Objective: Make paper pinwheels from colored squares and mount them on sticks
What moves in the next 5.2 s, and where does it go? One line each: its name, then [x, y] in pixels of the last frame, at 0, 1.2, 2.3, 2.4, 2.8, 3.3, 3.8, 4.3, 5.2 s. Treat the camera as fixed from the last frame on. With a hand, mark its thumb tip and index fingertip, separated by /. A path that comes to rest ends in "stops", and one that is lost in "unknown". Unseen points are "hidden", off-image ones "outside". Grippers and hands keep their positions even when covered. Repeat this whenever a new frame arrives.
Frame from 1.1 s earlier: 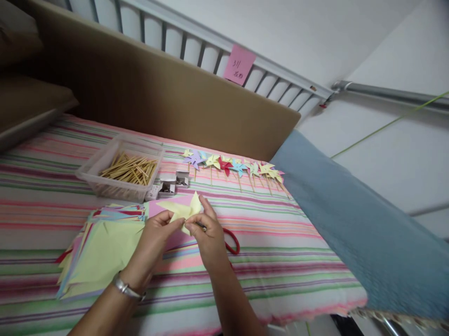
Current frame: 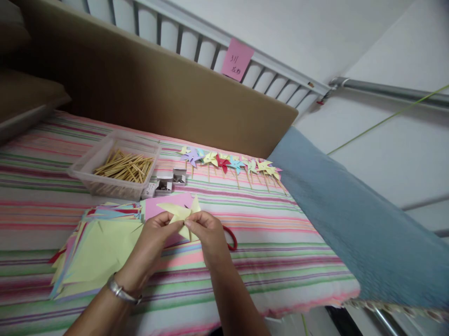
left hand: [185, 220]/[181, 224] [189, 221]/[179, 226] [189, 222]/[179, 225] [189, 222]/[177, 227] [189, 223]/[182, 225] [187, 223]/[176, 228] [187, 223]/[169, 232] [187, 221]/[176, 227] [186, 223]/[186, 220]

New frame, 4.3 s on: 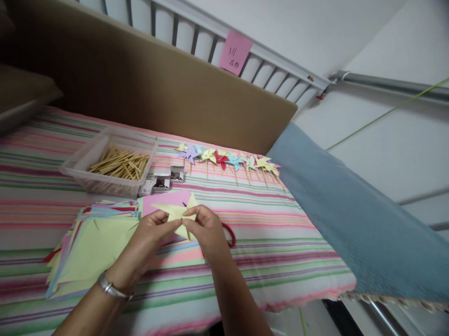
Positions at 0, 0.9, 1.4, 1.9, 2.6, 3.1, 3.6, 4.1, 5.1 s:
yellow paper pinwheel: [181, 216] [184, 218] [91, 180] [11, 173] [47, 173] [181, 231] [188, 226] [174, 227] [173, 227]
thin wooden stick: hidden hidden hidden hidden [125, 151] [185, 209] [192, 213] [185, 214] [184, 217]
left hand: [184, 219]/[173, 225] [183, 220]/[183, 217] [84, 183]/[88, 171] [10, 175]/outside [39, 172]/[55, 162] [178, 229]/[177, 232] [193, 224]/[195, 225] [177, 223]/[182, 222] [176, 224]/[182, 221]
right hand: [183, 221]/[185, 218] [181, 218]/[181, 215] [167, 183]/[168, 183] unknown

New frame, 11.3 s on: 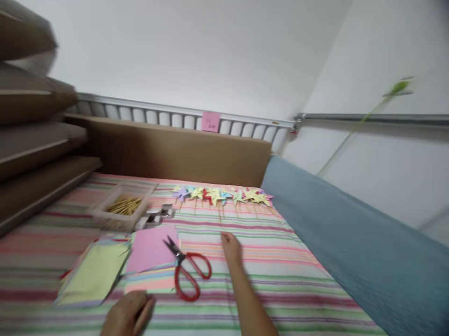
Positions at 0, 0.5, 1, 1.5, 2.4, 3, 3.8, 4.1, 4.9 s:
yellow paper square: [97, 272] [97, 272] [97, 272] [99, 271] [115, 253] [130, 232] [164, 235] [158, 239] [130, 219]
red-handled scissors: [182, 259] [182, 259] [182, 259] [182, 259] [180, 258] [189, 255] [192, 243] [185, 246] [155, 278]
right hand: [221, 232]/[220, 233] [221, 264]/[221, 259] [216, 281]/[216, 278] [215, 283]/[215, 279] [189, 275]/[186, 260] [187, 268]/[190, 246] [169, 241]/[180, 232] [163, 244]/[174, 234] [130, 278]/[136, 277]

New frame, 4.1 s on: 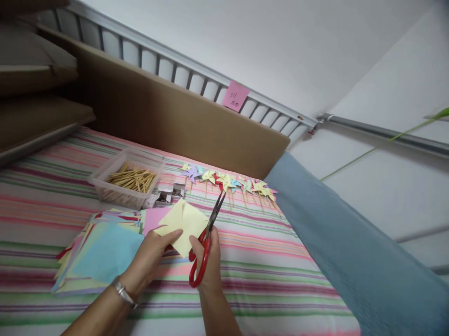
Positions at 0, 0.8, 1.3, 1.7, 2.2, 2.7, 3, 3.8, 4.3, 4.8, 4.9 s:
yellow paper square: [183, 226] [151, 200] [153, 202] [156, 203] [155, 203] [150, 200] [158, 213] [179, 223] [154, 209] [158, 211] [158, 211]
red-handled scissors: [207, 234] [176, 265] [177, 264] [178, 264] [178, 263] [177, 266] [210, 242] [210, 236] [180, 263] stops
left hand: [184, 229]/[187, 230] [152, 203]/[154, 197] [156, 205]/[158, 203] [158, 207]/[162, 205] [159, 207]/[163, 203] [152, 203]/[153, 196] [157, 213]/[162, 206] [180, 226]/[179, 223] [155, 212]/[157, 209] [161, 212]/[163, 209] [161, 212]/[163, 209]
right hand: [193, 234]/[201, 223] [161, 273]/[160, 266] [162, 270]/[161, 266] [163, 267]/[162, 264] [160, 268]/[161, 266] [162, 277]/[161, 271] [193, 249]/[197, 234] [194, 241]/[200, 229] [167, 272]/[166, 267] [168, 269]/[168, 265] [168, 269]/[168, 265]

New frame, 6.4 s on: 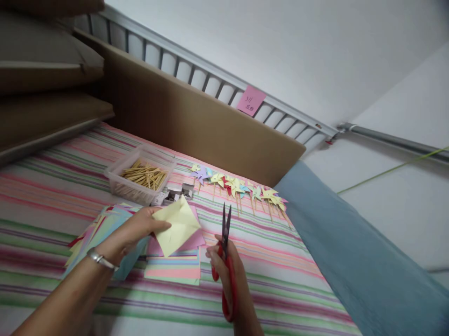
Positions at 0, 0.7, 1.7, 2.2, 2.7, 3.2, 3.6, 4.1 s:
yellow paper square: [179, 221] [191, 236] [161, 218] [162, 221] [162, 220] [161, 219] [184, 271] [194, 240]
red-handled scissors: [225, 249] [221, 240] [184, 273] [182, 272] [183, 272] [222, 265] [217, 255] [226, 241]
right hand: [211, 251]/[213, 238] [207, 241]/[212, 231] [175, 285]/[173, 281] [172, 284]/[172, 280] [173, 283]/[171, 281] [209, 271]/[208, 258] [202, 264]/[205, 247] [212, 245]/[217, 236]

